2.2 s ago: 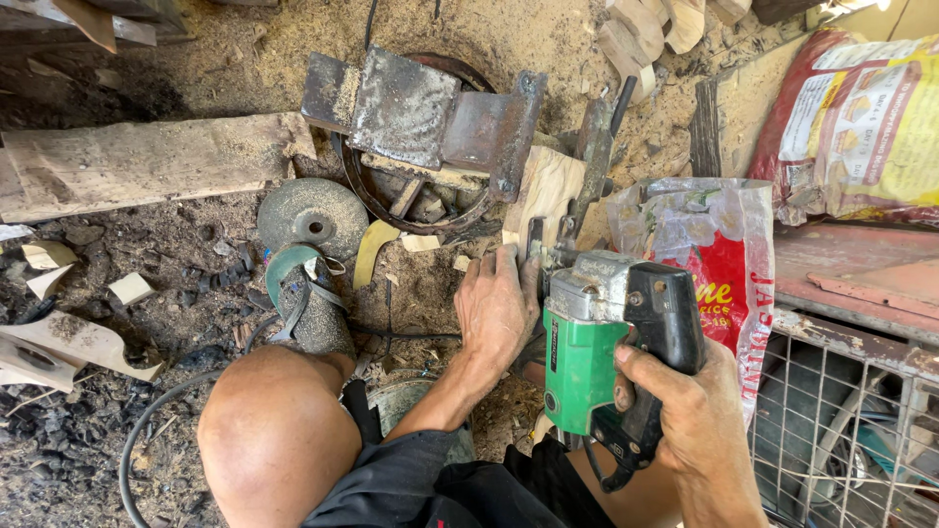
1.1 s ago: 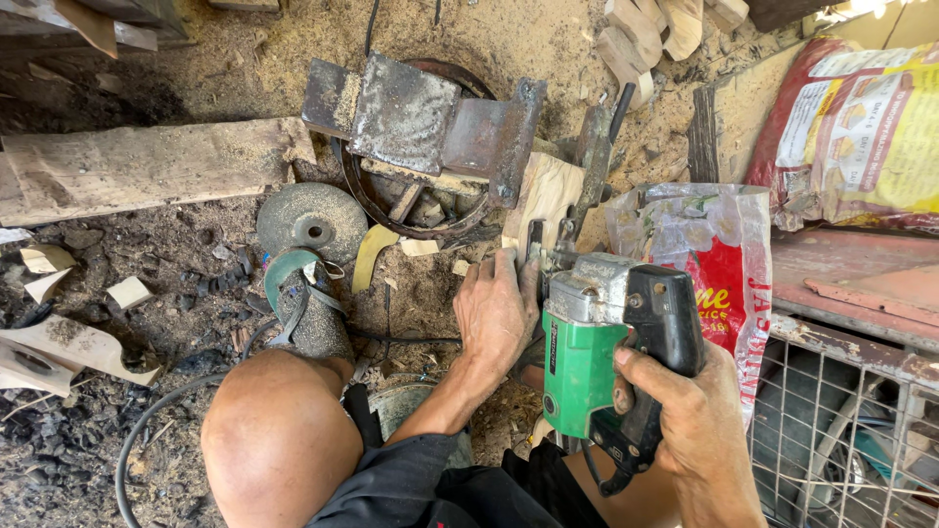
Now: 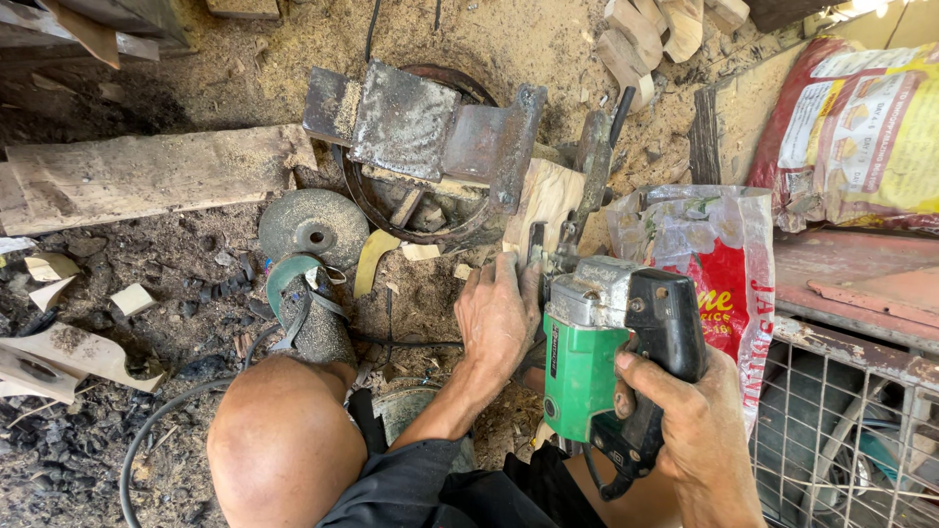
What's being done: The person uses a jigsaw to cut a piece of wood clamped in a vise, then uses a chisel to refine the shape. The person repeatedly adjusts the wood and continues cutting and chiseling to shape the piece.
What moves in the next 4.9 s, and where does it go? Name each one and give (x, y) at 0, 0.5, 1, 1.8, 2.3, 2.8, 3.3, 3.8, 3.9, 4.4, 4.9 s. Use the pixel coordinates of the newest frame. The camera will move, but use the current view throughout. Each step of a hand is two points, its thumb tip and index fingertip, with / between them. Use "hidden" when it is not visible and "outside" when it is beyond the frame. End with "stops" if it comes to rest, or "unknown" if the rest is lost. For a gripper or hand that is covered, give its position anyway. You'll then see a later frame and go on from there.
left hand: (534, 267)/(515, 275) (534, 267)/(515, 273) (534, 265)/(515, 274) (533, 266)/(516, 278) (534, 262)/(516, 278) (535, 262)/(514, 275) (535, 261)/(516, 274) (537, 259)/(518, 269) (536, 258)/(515, 269) (538, 256)/(517, 267) (625, 327)/(591, 286)
right hand: (625, 360)/(625, 348) (624, 360)/(624, 348) (626, 359)/(626, 347) (625, 358)/(626, 345) (625, 356)/(625, 344) (627, 356)/(627, 344) (627, 356)/(627, 345) (629, 354)/(627, 342) (629, 352)/(628, 340) (632, 350)/(630, 339) (639, 304)/(618, 315)

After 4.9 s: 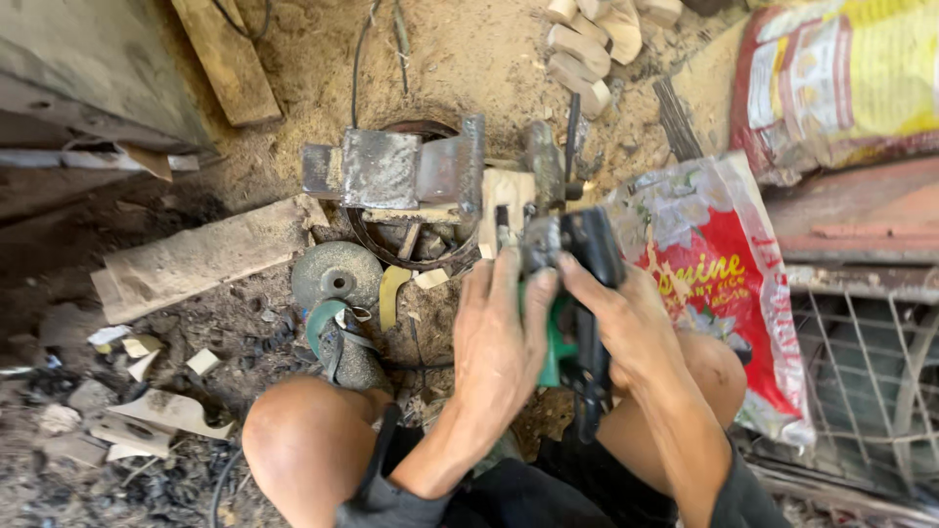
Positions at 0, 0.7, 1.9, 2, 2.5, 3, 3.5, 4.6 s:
green and black jigsaw: (569, 301) (576, 302) (593, 274) (595, 270) (592, 263) (594, 258) (576, 242) (570, 236)
left hand: (546, 284)/(523, 259) (606, 269)/(565, 266) (600, 260)/(566, 237) (601, 254)/(569, 235) (599, 251)/(568, 230) (602, 247)/(571, 223) (595, 253)/(557, 240) (594, 261)/(554, 246)
right hand: (565, 264)/(562, 281) (625, 229)/(597, 233) (780, 171)/(747, 181) (773, 172)/(741, 184) (769, 174)/(737, 185) (756, 179)/(725, 191) (764, 165)/(732, 174) (637, 307)/(610, 267)

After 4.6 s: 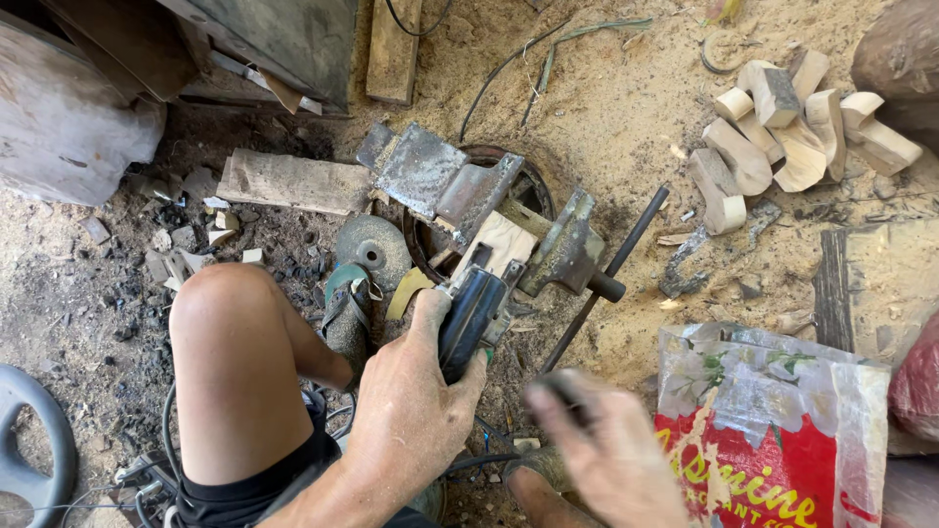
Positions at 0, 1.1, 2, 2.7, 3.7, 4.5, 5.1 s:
left hand: (481, 357)/(449, 314) (493, 350)/(451, 305) (484, 344)/(453, 299) (486, 343)/(457, 297) (491, 345)/(457, 307) (493, 334)/(464, 302) (491, 338)/(465, 300)
right hand: (519, 444)/(522, 382) (459, 363)/(522, 321) (462, 345)/(516, 315) (447, 343)/(513, 318) (496, 361)/(512, 340) (467, 337)/(544, 338) (459, 339)/(541, 342)

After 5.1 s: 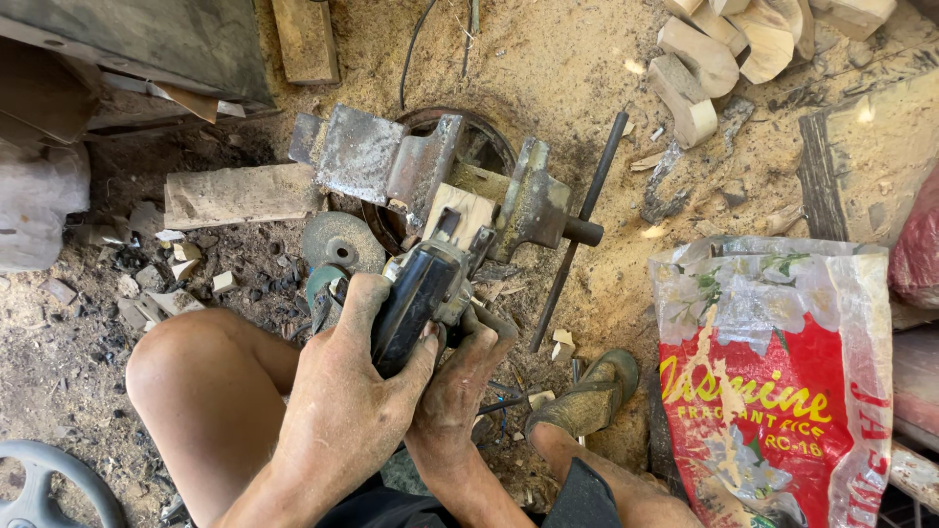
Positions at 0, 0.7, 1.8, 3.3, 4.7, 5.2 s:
green and black jigsaw: (420, 301) (419, 302) (424, 290) (426, 284) (428, 275) (428, 274)
left hand: (432, 338)/(397, 303) (433, 339)/(404, 302) (430, 327)/(397, 300) (428, 328)/(404, 275) (408, 318)/(410, 268) (408, 318)/(414, 260)
right hand: (411, 338)/(482, 332) (407, 343)/(476, 344) (430, 329)/(471, 308) (431, 320)/(455, 315) (421, 318)/(453, 310) (421, 316)/(452, 312)

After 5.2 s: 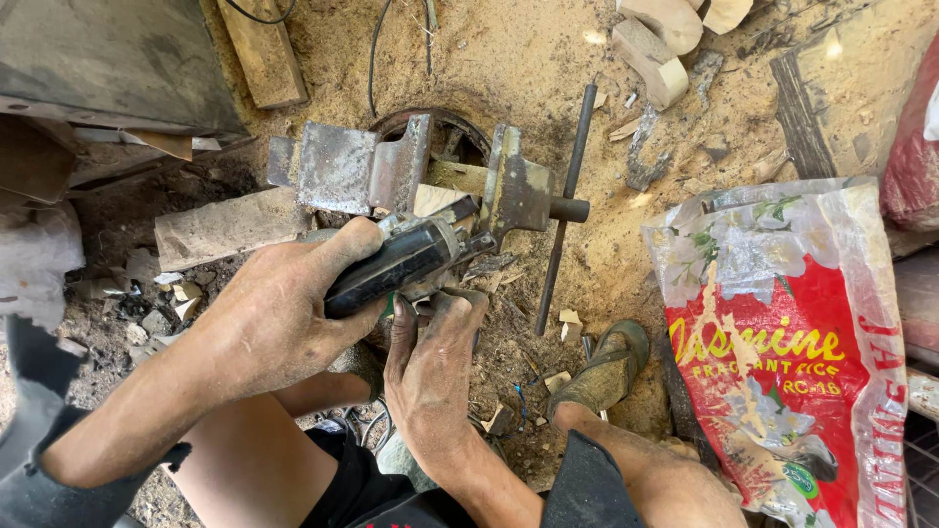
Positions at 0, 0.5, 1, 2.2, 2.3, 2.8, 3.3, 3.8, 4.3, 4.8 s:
left hand: (379, 309)/(376, 252) (380, 309)/(386, 248) (377, 308)/(385, 248) (377, 305)/(393, 245) (377, 306)/(392, 246) (375, 305)/(387, 247) (343, 300)/(387, 247) (363, 293)/(387, 245) (363, 297)/(390, 248) (362, 300)/(393, 250)
right hand: (398, 309)/(429, 301) (394, 307)/(433, 296) (393, 303)/(423, 295) (391, 299)/(423, 290) stops

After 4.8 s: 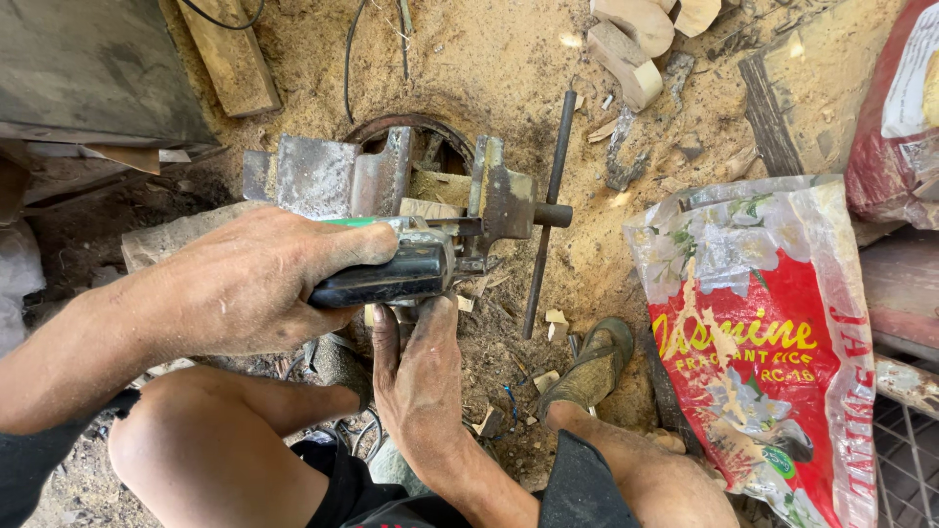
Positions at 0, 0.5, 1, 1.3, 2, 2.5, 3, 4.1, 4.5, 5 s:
green and black jigsaw: (389, 270) (391, 270) (395, 274) (384, 278) outside (211, 398) (390, 405) (416, 416) stops
pale wood block: (427, 210) (427, 210) (427, 210) (427, 210) (427, 210) (427, 210) (427, 210) (404, 280) (419, 271) (416, 271)
metal vise handle rod: (549, 214) (549, 214) (549, 214) (549, 214) (549, 214) (538, 243) (531, 220) (544, 263) (518, 294) (518, 294)
left hand: (352, 315)/(382, 263) (344, 316)/(388, 266) (351, 309)/(380, 268) (350, 318)/(384, 266) outside (269, 353)/(221, 330) (442, 387)/(442, 362) (412, 268)/(407, 239) (426, 253)/(416, 230) (419, 256)/(431, 240)
right hand: (374, 310)/(405, 300) (377, 310)/(402, 305) (379, 313)/(410, 299) (345, 356)/(384, 331) (388, 430)/(419, 413) (497, 324)/(524, 321) (527, 262)/(538, 262) (661, 190)/(629, 155) (519, 287)/(528, 270) (451, 277)/(488, 241)

